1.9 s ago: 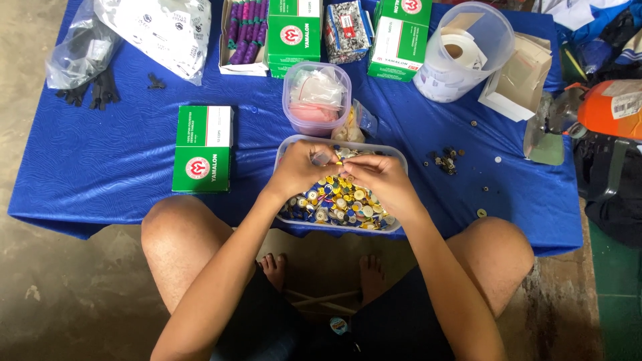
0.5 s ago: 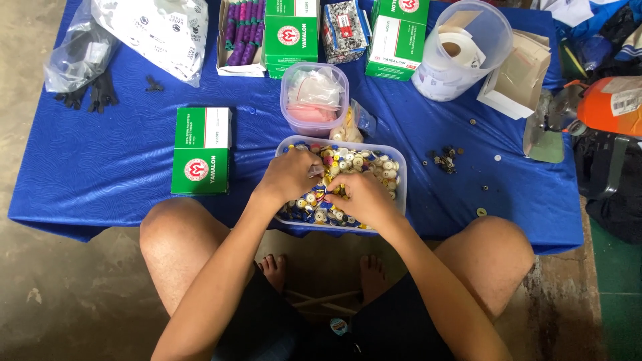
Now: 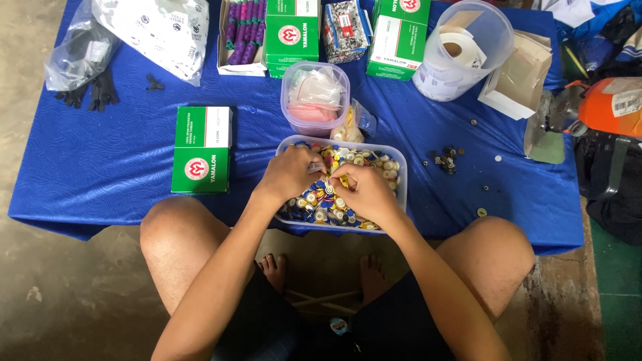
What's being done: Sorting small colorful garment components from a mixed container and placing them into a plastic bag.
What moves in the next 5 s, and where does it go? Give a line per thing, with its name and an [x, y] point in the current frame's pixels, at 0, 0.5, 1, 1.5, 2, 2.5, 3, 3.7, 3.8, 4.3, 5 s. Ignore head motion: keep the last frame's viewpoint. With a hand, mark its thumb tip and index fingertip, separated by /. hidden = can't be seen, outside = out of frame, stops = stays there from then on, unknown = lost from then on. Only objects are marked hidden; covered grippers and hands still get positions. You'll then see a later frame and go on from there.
small clear plastic bag: [316, 167] [316, 172] [318, 173] [321, 173] [323, 177] [319, 169] [314, 161] [312, 156] [312, 156] [324, 163] [309, 184]
handful of blue buttons: hidden hidden hidden hidden hidden hidden hidden [339, 153] [339, 152] [351, 177] hidden
left hand: [322, 175]/[324, 166] [318, 184]/[320, 170] [318, 179]/[318, 169] [318, 184]/[318, 173] [322, 184]/[322, 178] [320, 183]/[316, 184] [324, 163]/[330, 169] [336, 157]/[340, 147] [335, 158]/[340, 150] [332, 160]/[346, 154] [313, 198]/[314, 183]
right hand: [334, 183]/[333, 178] [339, 178]/[337, 178] [336, 180]/[334, 177] [335, 181]/[334, 179] [335, 183]/[332, 181] [330, 189]/[327, 185] [335, 171]/[336, 169] [342, 158]/[342, 160] [342, 161]/[343, 162] [354, 154]/[336, 161] [326, 201]/[323, 192]

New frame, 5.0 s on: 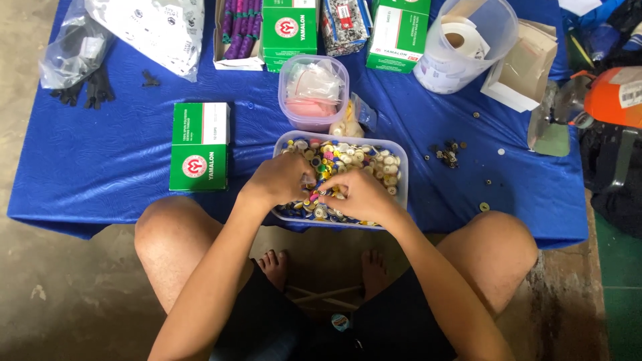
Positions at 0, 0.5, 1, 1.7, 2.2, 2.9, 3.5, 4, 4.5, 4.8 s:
small clear plastic bag: [307, 182] [312, 181] [305, 181] [309, 173] [314, 164] [293, 189] [297, 188] [296, 172] [306, 159] [305, 154]
handful of blue buttons: hidden hidden [355, 174] [345, 182] [343, 180] [339, 177] [343, 175] [345, 172] [354, 163] [362, 160]
left hand: [311, 196]/[313, 180] [313, 191]/[313, 184] [303, 195]/[307, 184] [316, 182]/[318, 177] [324, 166]/[334, 165] [285, 196]/[293, 191] [294, 198]/[297, 189] [311, 177]/[315, 168] [332, 165]/[331, 157] [332, 159]/[329, 150]
right hand: [324, 199]/[321, 189] [330, 190]/[329, 188] [350, 153]/[342, 164] [340, 168]/[327, 172] [338, 166]/[324, 171] [328, 164]/[333, 177] [321, 173]/[316, 190] [327, 169]/[320, 169] [336, 158]/[333, 158] [346, 155]/[341, 157]

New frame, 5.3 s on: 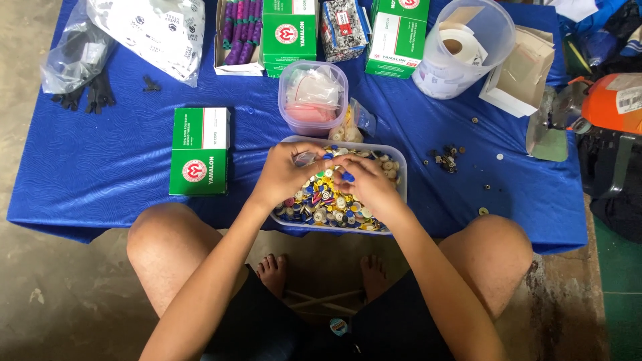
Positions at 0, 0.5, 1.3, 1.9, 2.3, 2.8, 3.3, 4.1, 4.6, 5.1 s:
small clear plastic bag: [305, 158] [317, 167] [326, 189] [311, 166] [302, 154] [316, 165] [319, 189] [315, 178] [308, 181] [320, 187]
handful of blue buttons: [347, 176] [346, 175] hidden hidden hidden [346, 175] [373, 185] hidden hidden hidden
left hand: [332, 163]/[330, 152] [339, 173]/[347, 160] [332, 198]/[332, 190] [327, 168]/[333, 163] [322, 155]/[327, 146] [340, 165]/[348, 156] [326, 202]/[321, 194] [324, 183]/[324, 183] [307, 186]/[313, 181] [321, 194]/[324, 189]
right hand: [345, 158]/[329, 161] [351, 154]/[334, 160] [358, 166]/[340, 166] [345, 186]/[340, 181] [347, 166]/[346, 168] [344, 158]/[340, 164] [378, 144]/[382, 155] [366, 153]/[369, 161] [337, 168]/[330, 185] [345, 179]/[336, 183]

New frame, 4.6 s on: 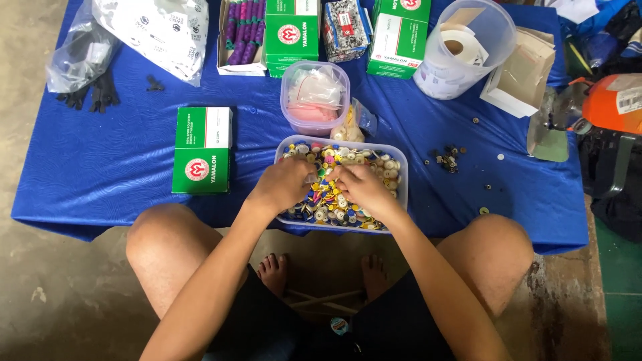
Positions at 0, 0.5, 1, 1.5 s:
small clear plastic bag: [309, 179] [321, 185] stops
left hand: [308, 184]/[314, 179] [322, 192]/[325, 187] [324, 194]/[326, 189] [320, 187]/[323, 187]
right hand: [338, 167]/[331, 184] [346, 177]/[337, 181] [345, 171]/[337, 178] [352, 177]/[340, 172]

